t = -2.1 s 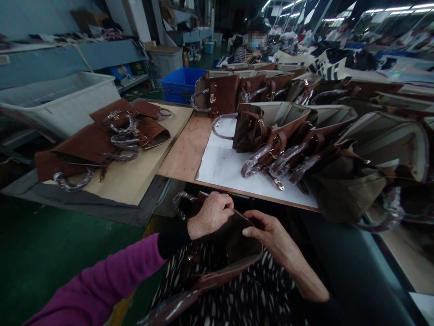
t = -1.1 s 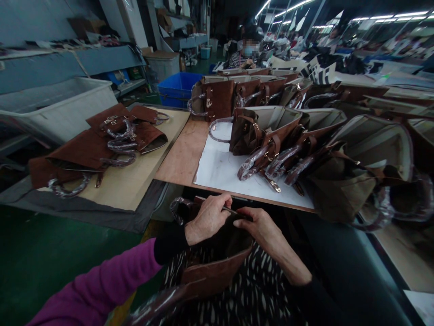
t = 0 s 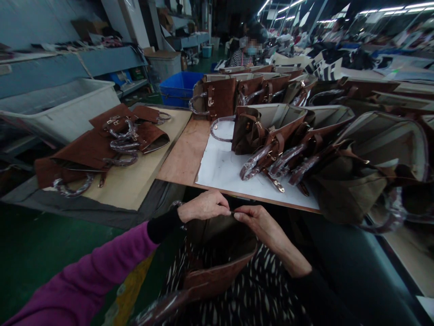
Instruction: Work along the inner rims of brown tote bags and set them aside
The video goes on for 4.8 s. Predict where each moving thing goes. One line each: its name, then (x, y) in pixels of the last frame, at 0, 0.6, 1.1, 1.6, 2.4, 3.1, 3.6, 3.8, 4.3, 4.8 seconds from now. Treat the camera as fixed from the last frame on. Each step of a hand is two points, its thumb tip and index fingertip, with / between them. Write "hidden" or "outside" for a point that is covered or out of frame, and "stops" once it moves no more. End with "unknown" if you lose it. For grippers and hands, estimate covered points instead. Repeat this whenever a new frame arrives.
left hand: (229, 213)/(226, 218) (229, 211)/(218, 215) (229, 216)/(222, 221) (207, 210)/(211, 213) (212, 215)/(220, 211) (219, 217)/(225, 218) (219, 216)/(224, 219) (219, 218)/(224, 221) (215, 216)/(223, 201) (211, 219)/(219, 207)
right hand: (236, 216)/(234, 222) (234, 211)/(239, 224) (233, 216)/(231, 223) (234, 213)/(223, 213) (228, 218)/(219, 214) (235, 216)/(225, 215) (234, 222)/(223, 218) (233, 222)/(222, 217) (229, 212)/(226, 217) (227, 220)/(224, 230)

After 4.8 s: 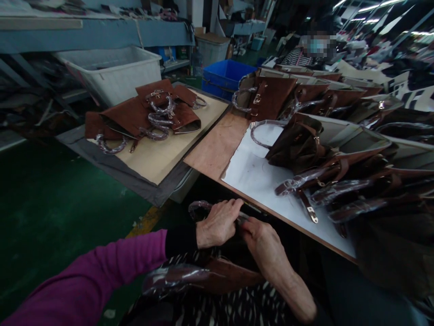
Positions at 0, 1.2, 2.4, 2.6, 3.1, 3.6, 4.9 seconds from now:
brown tote bag: (228, 261) (228, 260) (236, 260) (238, 261) (234, 260) (235, 262) (236, 266)
left hand: (230, 221)/(241, 212) (234, 221)/(239, 216) (243, 222)/(241, 222) (244, 224)/(241, 223) (249, 224)/(248, 220) (249, 224)/(246, 223) (234, 221)/(235, 221)
right hand: (247, 229)/(241, 237) (244, 230)/(233, 218) (265, 234)/(258, 232) (266, 234)/(261, 235) (268, 235)/(262, 237) (268, 237)/(260, 232) (246, 226)/(241, 230)

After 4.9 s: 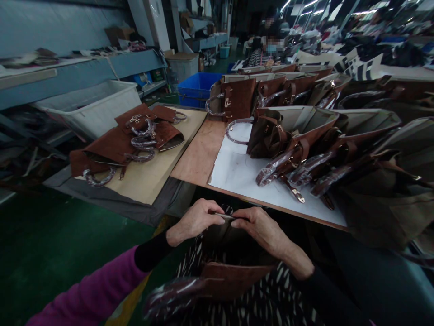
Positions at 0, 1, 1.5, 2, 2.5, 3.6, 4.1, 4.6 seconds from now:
brown tote bag: (233, 264) (233, 268) (232, 268) (236, 277) (239, 274) (187, 255) (139, 189) (103, 142)
left hand: (224, 221)/(226, 221) (222, 223)/(222, 228) (224, 235)/(220, 236) (232, 239)/(223, 240) (226, 239)/(225, 238) (170, 220)/(178, 219) unknown
right hand: (235, 223)/(232, 228) (273, 238)/(264, 223) unknown

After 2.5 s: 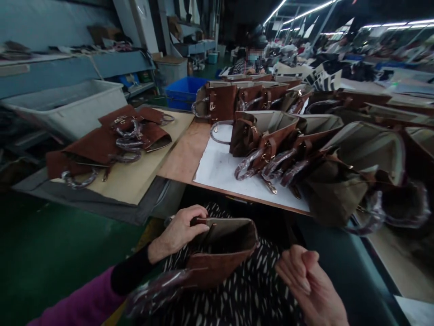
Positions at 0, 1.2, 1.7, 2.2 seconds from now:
brown tote bag: (218, 255) (172, 242) (125, 185) (89, 141)
left hand: (208, 227)/(207, 226) (155, 211)/(164, 212) unknown

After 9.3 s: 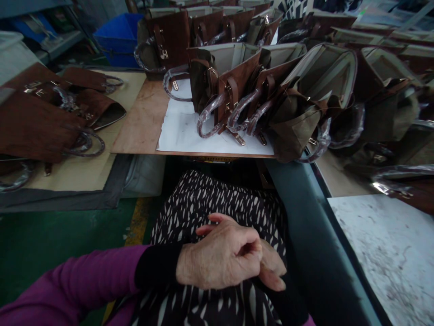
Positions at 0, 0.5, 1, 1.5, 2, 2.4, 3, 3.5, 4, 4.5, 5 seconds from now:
left hand: (254, 246)/(253, 260) (254, 255)/(268, 265) (241, 207)/(244, 210) (274, 250)/(278, 253) (249, 240)/(254, 236) (248, 234)/(257, 243) (250, 237)/(257, 246) (251, 247)/(256, 245) (247, 249)/(246, 257) (245, 247)/(246, 246) (244, 248)/(239, 258)

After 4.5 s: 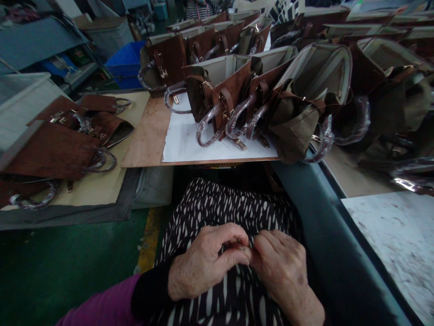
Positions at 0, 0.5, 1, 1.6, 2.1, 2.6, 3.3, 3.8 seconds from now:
left hand: (250, 257)/(251, 255) (248, 258)/(243, 269) (246, 259)/(238, 262) (250, 261)/(243, 264) (246, 276)/(247, 242) (244, 258)/(248, 264) (244, 258)/(248, 258) (242, 259)/(238, 265)
right hand: (248, 240)/(257, 258) (238, 242)/(253, 257) (237, 243)/(253, 261) (237, 244)/(253, 259) (238, 244)/(257, 262) (240, 243)/(256, 262) stops

